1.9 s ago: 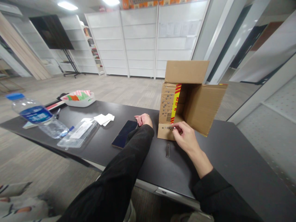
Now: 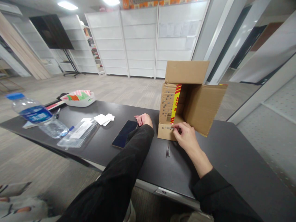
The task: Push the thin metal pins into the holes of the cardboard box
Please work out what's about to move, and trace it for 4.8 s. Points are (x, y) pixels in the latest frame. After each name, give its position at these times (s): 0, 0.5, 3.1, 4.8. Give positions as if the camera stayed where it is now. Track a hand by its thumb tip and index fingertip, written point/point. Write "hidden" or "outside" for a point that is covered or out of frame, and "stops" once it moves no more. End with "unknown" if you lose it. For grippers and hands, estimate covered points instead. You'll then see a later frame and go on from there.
thin metal pin: (166, 150) (166, 150) hidden (176, 127)
right hand: (175, 129)/(172, 129) (174, 132)/(168, 129) (160, 147)/(158, 148) (179, 126)/(179, 124)

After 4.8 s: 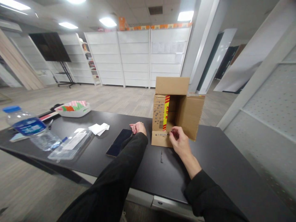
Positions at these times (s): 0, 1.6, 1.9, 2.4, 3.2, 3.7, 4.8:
right hand: (171, 133)/(171, 130) (167, 134)/(165, 134) (167, 135)/(165, 134) (171, 137)/(169, 137) (171, 138)/(167, 137) (170, 141)/(167, 139) (165, 161)/(159, 154)

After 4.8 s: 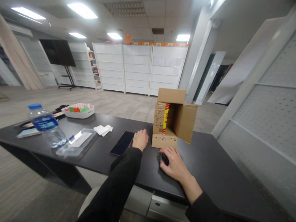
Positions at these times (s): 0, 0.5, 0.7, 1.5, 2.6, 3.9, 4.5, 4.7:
thin metal pin: (161, 158) (161, 158) (161, 158) (161, 158) (170, 138) (168, 137) stops
right hand: (163, 161)/(159, 155) (163, 161)/(158, 155) (162, 160)/(159, 155) (166, 150)/(162, 150) (174, 138)/(172, 137) (169, 138)/(167, 138) stops

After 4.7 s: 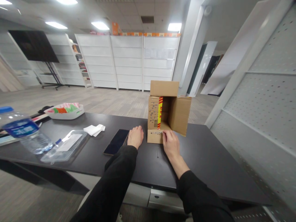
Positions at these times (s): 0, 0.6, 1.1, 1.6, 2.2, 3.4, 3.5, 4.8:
right hand: (164, 133)/(162, 134) (165, 134)/(162, 133) (164, 136)/(162, 133) (164, 136)/(161, 134) (164, 137)/(161, 135) (158, 153)/(156, 153) (158, 153)/(156, 152) (162, 147)/(160, 150)

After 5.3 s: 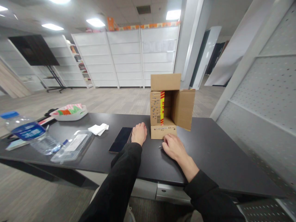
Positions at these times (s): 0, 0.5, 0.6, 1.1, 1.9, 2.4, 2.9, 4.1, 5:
thin metal pin: (161, 147) (164, 140) (165, 139) (164, 132) (167, 129) (165, 130) (166, 128) (166, 127) (167, 126)
right hand: (166, 142)/(165, 144) (166, 140)/(167, 141) (167, 139)/(167, 140) (165, 134)/(164, 133) (168, 129)/(168, 128) (169, 130)/(166, 129) (168, 129)/(166, 127) stops

